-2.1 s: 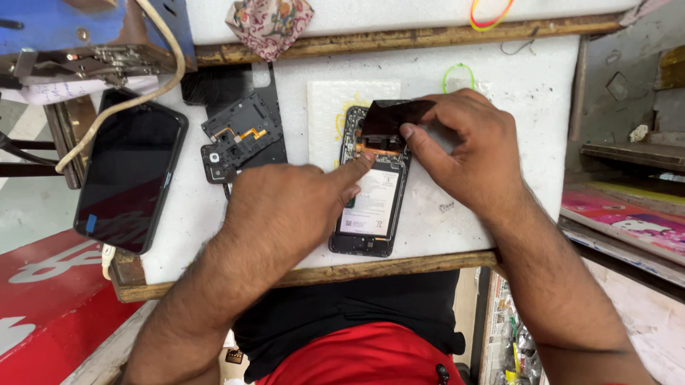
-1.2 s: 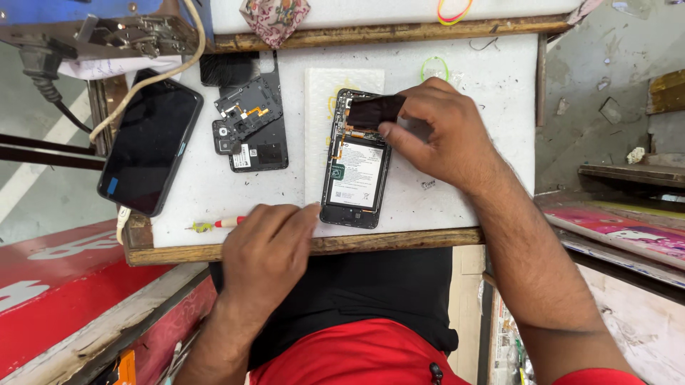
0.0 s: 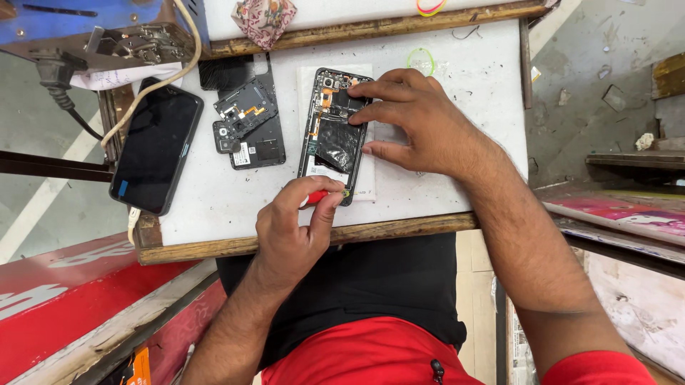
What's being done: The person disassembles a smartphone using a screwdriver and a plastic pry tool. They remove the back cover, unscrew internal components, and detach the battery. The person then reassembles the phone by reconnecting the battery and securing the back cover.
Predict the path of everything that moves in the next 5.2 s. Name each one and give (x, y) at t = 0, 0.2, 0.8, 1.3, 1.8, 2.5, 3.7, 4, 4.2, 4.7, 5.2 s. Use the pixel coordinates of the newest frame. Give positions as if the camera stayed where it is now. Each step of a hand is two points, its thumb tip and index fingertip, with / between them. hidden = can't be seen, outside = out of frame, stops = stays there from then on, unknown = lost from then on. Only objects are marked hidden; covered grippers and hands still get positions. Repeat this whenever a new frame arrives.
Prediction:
left hand: (339, 194)/(315, 181) (351, 200)/(323, 185) (357, 207)/(339, 206) (349, 216)/(355, 203) (353, 202)/(349, 181) (334, 216)/(355, 198) (349, 206)/(365, 188) (348, 212)/(369, 194) (351, 212)/(360, 188) (363, 205)/(354, 180) (364, 207)/(353, 193)
right hand: (369, 155)/(354, 121) (369, 155)/(354, 122) (367, 155)/(353, 121) (367, 153)/(354, 122) (368, 150)/(354, 122) (360, 155)/(349, 109) (354, 175)/(342, 120) (354, 174)/(342, 121) (351, 175)/(341, 123) (358, 163)/(345, 122) (371, 127)/(350, 107)

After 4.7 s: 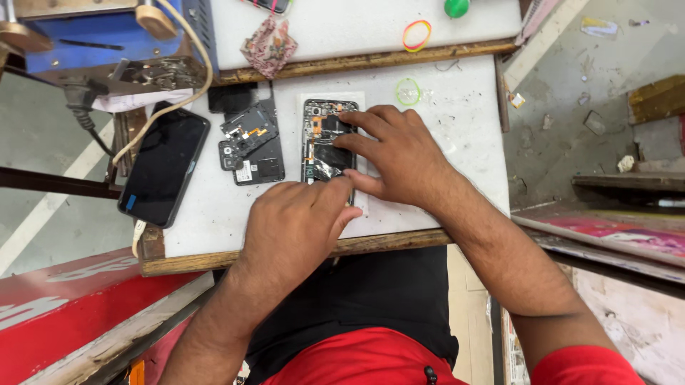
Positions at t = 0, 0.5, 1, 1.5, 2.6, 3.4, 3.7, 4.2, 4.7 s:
opened smartphone with exposed battery: (329, 159) (328, 157) (328, 157) (324, 152) (324, 152) (319, 147) (320, 150) (326, 154) (329, 158)
red and white screwdriver: hidden hidden (347, 205) (324, 197) (307, 195) (206, 143) (225, 141) (258, 202) (236, 213)
left hand: (357, 217)/(349, 195) (358, 220)/(348, 207) (341, 215)/(342, 177) (327, 201)/(309, 157) (313, 192)/(286, 160) (194, 143)/(198, 131) (219, 146)/(219, 133) (251, 210)/(243, 190) (310, 169)/(320, 159)
right hand: (352, 180)/(341, 143) (364, 148)/(345, 130) (369, 140)/(346, 128) (395, 103)/(372, 95) (391, 102)/(369, 98) (328, 179)/(316, 139) (330, 178)/(321, 148) (335, 181)/(336, 168) (343, 172)/(341, 165)

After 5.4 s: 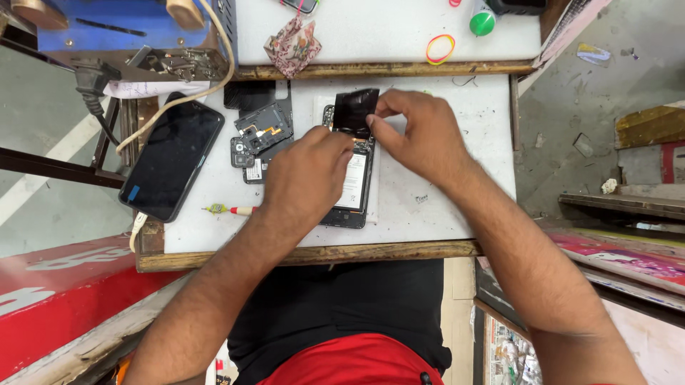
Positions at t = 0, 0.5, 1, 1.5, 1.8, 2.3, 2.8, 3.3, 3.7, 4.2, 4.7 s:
left hand: (351, 152)/(349, 144) (352, 151)/(363, 140) (356, 139)/(364, 125) (342, 164)/(360, 141) (347, 161)/(359, 142) (325, 183)/(318, 154) (333, 191)/(314, 148) (342, 199)/(332, 156) (349, 198)/(330, 153) (346, 195)/(325, 151) (337, 203)/(315, 164)
right hand: (373, 122)/(378, 115) (377, 113)/(379, 112) (375, 112)/(380, 111) (374, 111)/(379, 112) (374, 111)/(379, 112) (395, 142)/(377, 141) (376, 190)/(351, 148) (382, 180)/(344, 149) (382, 156)/(338, 140) (373, 149)/(327, 133) (373, 153)/(328, 137)

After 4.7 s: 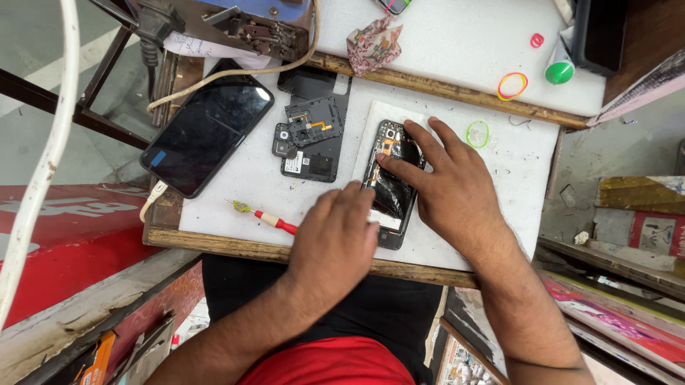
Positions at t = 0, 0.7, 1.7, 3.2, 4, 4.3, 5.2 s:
opened smartphone with exposed battery: (390, 184) (393, 187) (388, 184) (389, 189) (394, 188) (339, 180) (359, 190)
left hand: (377, 228)/(367, 185) (359, 206)/(354, 163) (355, 196)/(351, 161) (387, 217)/(369, 175) (413, 226)/(406, 174) (333, 216)/(375, 161) (346, 206)/(387, 183)
right hand: (421, 184)/(383, 159) (423, 216)/(388, 183) (411, 218)/(382, 178) (415, 222)/(387, 163) (466, 165)/(471, 130) (475, 156)/(475, 139) (440, 186)/(466, 135)

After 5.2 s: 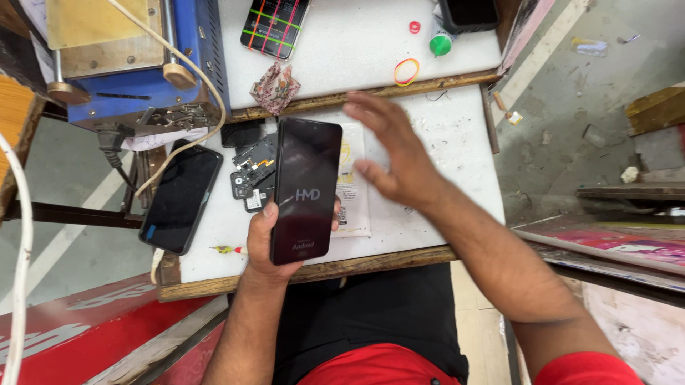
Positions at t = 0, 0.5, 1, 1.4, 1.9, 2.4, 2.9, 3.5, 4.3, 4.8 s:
opened smartphone with exposed battery: (306, 191) (392, 168) (349, 198) (339, 169) (350, 169) (352, 166) (339, 174) stops
floral cloth: (275, 89) (275, 89) (275, 89) (275, 89) (275, 89) (275, 89) (289, 64) (358, 42) stops
left hand: (272, 204)/(316, 176) (393, 199)/(391, 160) (359, 244)/(352, 196) (369, 200)/(340, 162) (394, 228)/(366, 182) (385, 221)/(347, 176) (276, 43)/(244, 16) (299, 195)/(293, 172) (336, 236)/(323, 197) (327, 231)/(319, 196)
right hand: (351, 162)/(346, 114) (428, 169)/(414, 106) (451, 93)/(426, 56) (486, 70)/(461, 32) (439, 81)/(417, 53) (385, 102)/(371, 86) (368, 111)/(351, 94) (428, 63)/(417, 53) (401, 184)/(394, 164) (331, 161)/(326, 122)

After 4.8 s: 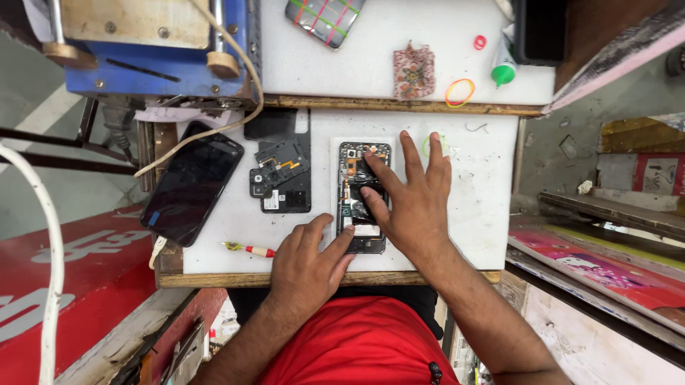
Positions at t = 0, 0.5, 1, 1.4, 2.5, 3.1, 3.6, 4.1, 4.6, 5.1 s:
black plastic motherboard cover: (281, 163) (281, 163) (289, 164) (294, 179) (286, 183) (290, 174) (304, 197) (324, 215) (362, 241) (383, 248)
left hand: (350, 260)/(349, 228) (302, 217)/(291, 190) (286, 192)/(276, 147) (296, 207)/(283, 164) (272, 192)/(273, 171) (265, 189)/(270, 161) (289, 223)/(277, 181) (319, 244)/(302, 201) (355, 272)/(358, 228) (388, 278)/(393, 231)
right hand: (365, 193)/(370, 157) (365, 189)/(369, 152) (367, 189)/(367, 153) (368, 191)/(366, 156) (345, 195)/(344, 163) (357, 205)/(351, 175) (331, 206)/(330, 190) (351, 220)/(351, 212) (394, 245)/(393, 240) (436, 252)/(436, 238)

